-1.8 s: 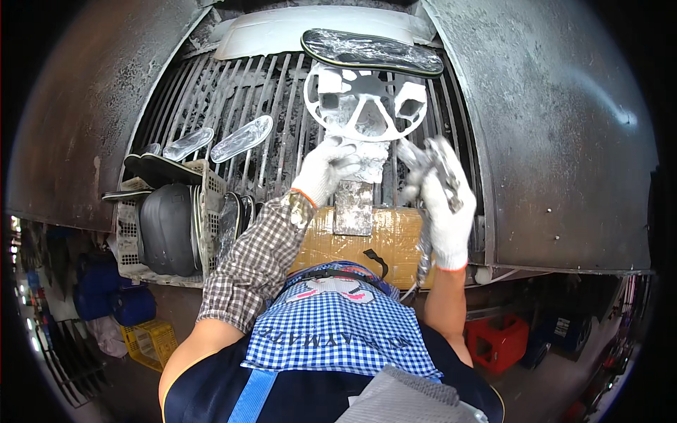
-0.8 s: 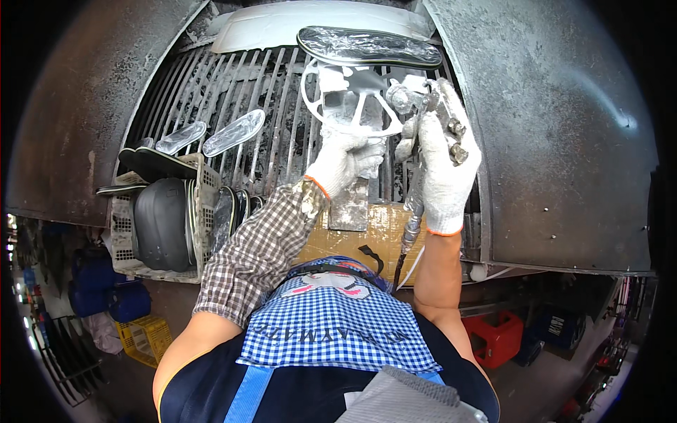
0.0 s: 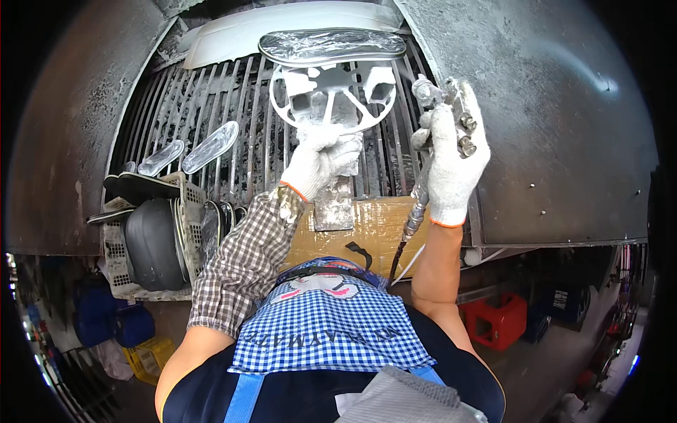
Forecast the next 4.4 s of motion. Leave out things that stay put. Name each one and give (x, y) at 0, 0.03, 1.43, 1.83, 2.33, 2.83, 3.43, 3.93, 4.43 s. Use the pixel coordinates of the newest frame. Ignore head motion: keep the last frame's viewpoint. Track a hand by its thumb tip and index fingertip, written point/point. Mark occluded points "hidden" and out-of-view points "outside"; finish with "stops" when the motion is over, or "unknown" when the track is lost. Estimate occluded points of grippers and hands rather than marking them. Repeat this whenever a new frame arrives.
metal spray gun: (450, 106) (452, 106) (470, 140) (455, 143) (438, 137) (432, 119) (421, 118) (415, 108) (447, 102)
left hand: (331, 135)/(343, 129) (331, 135)/(343, 129) (272, 128)/(285, 119) (300, 137)/(312, 131) (284, 131)/(301, 120) (265, 123)/(276, 116) (258, 117)/(267, 113) (263, 121)/(274, 113) (306, 136)/(320, 126)
right hand: (438, 109)/(451, 86) (441, 110)/(455, 87) (473, 149)/(479, 120) (461, 150)/(465, 120) (436, 145)/(439, 110) (427, 124)/(433, 96) (416, 122)/(423, 90) (409, 114)/(415, 85) (444, 105)/(455, 82)

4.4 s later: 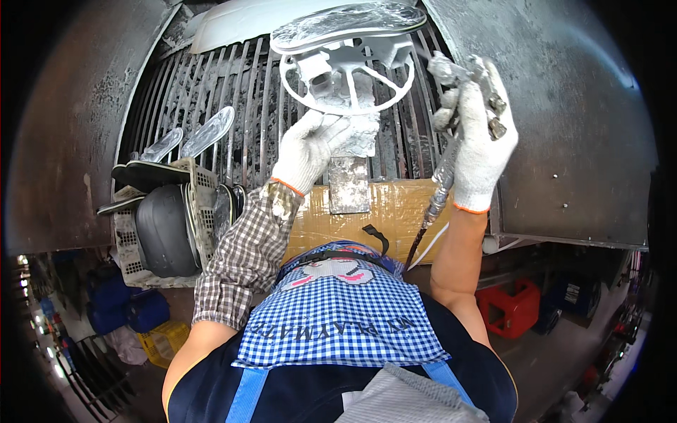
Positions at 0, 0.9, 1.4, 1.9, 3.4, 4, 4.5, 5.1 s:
metal spray gun: (471, 85) (457, 85) (476, 98) (496, 114) (459, 127) (430, 109) (435, 85) (477, 132)
left hand: (319, 117)/(334, 106) (308, 112)/(324, 103) (292, 112)/(311, 100) (274, 106)/(285, 98) (272, 96)/(283, 91) (294, 109)/(307, 102) (310, 115)/(324, 103) (303, 110)/(313, 103)
right hand: (468, 88)/(479, 64) (453, 93)/(461, 63) (473, 108)/(481, 78) (498, 122)/(504, 93) (460, 140)/(460, 100) (429, 123)/(435, 85) (430, 95)/(437, 64) (477, 138)/(486, 110)

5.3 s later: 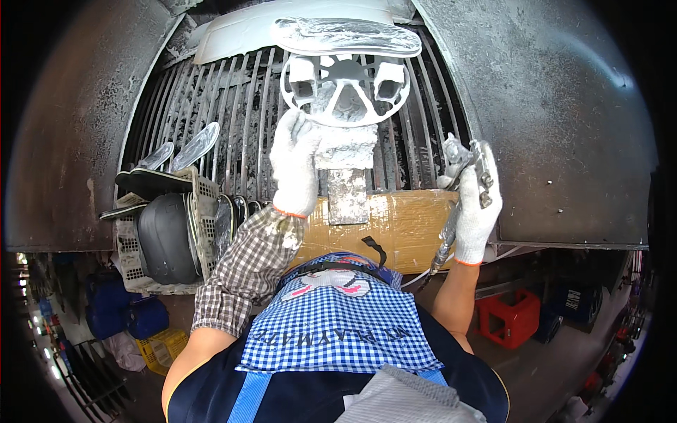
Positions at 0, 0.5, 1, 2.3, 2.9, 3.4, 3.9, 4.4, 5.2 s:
metal spray gun: (471, 166) (462, 192) (451, 196) (432, 198) (440, 201) (456, 203) (465, 209) (462, 208) (457, 202)
film-wrapped black shoe sole: (346, 37) (338, 37) (261, 63) (223, 153) stops
film-wrapped black shoe sole: (271, 241) (271, 241) (271, 241) (268, 241) (279, 241) (352, 159) (342, 31) (338, 35) (340, 41)
left hand: (313, 130)/(302, 112) (360, 52)/(346, 41) (231, 75)/(231, 72) (279, 193)/(276, 177) (284, 214)/(284, 197) (319, 137)/(324, 104) (276, 14)/(281, 5) (278, 23)/(277, 16) (361, 54)/(342, 34)
right hand: (468, 168)/(476, 143) (459, 193)/(470, 173) (452, 199)/(463, 177) (434, 199)/(444, 176) (438, 203)/(448, 183) (455, 206)/(464, 188) (463, 209)/(473, 192) (461, 209)/(472, 191) (455, 205)/(463, 185)

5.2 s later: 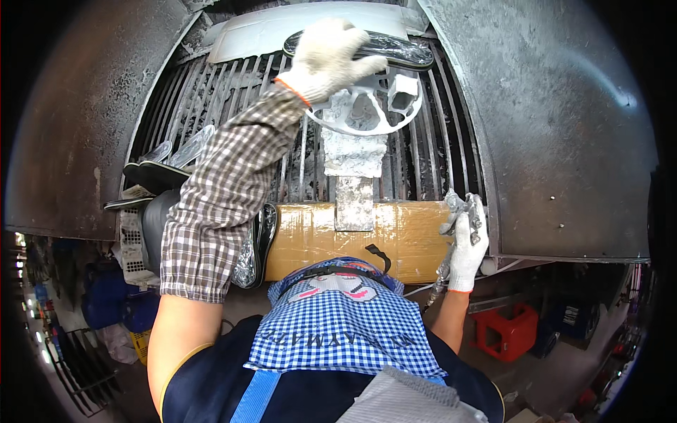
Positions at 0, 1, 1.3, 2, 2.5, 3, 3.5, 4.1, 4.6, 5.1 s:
metal spray gun: (463, 213) (456, 203) (425, 152) (398, 110) (429, 107) (440, 109) (470, 113) (477, 112) (485, 126) (493, 145)
left hand: (379, 64)/(362, 44) (284, 95)/(268, 70) (331, 138)/(338, 127) (354, 131)/(364, 121) (354, 134)/(365, 126) (354, 134)/(364, 126) (352, 133)/(362, 127) (340, 131)/(353, 128) (320, 129)/(332, 123) (293, 120)/(305, 114)
right hand: (461, 215)/(470, 197) (452, 205)/(461, 185) (418, 164)/(425, 128) (396, 121)/(398, 80) (425, 118)/(435, 87) (436, 116)/(443, 87) (464, 117)/(479, 92) (478, 113)/(485, 92) (486, 133)/(493, 108) (498, 152)/(504, 124)

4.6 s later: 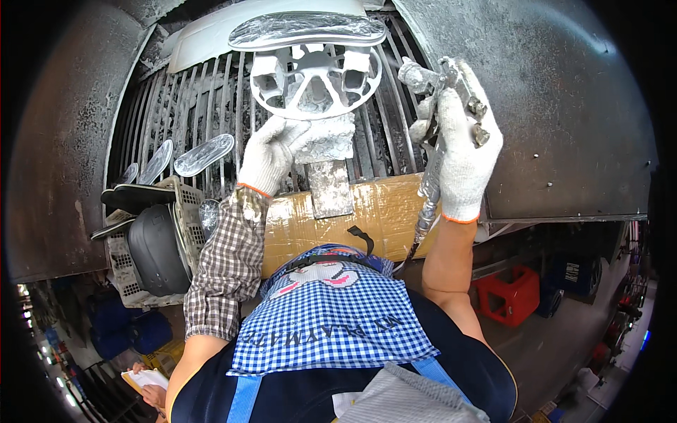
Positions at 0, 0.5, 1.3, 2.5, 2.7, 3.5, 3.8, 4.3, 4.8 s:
metal spray gun: (446, 88) (459, 107) (441, 109) (426, 77) (442, 69) (399, 69) (426, 71) (436, 85) (477, 94)
left hand: (279, 120)/(292, 112) (251, 116)/(264, 107) (283, 122)/(296, 113) (236, 104)/(246, 100) (237, 105)/(246, 102) (286, 123)/(301, 109) (275, 120)/(290, 110) (259, 119)/(274, 108) (246, 114)/(254, 109)
right hand: (447, 96)/(454, 68) (464, 113)/(468, 83) (446, 112)/(446, 81) (429, 77)/(427, 54) (447, 73)/(448, 49) (397, 78)/(402, 49) (427, 78)/(432, 54) (439, 93)/(442, 64) (481, 96)/(487, 73)

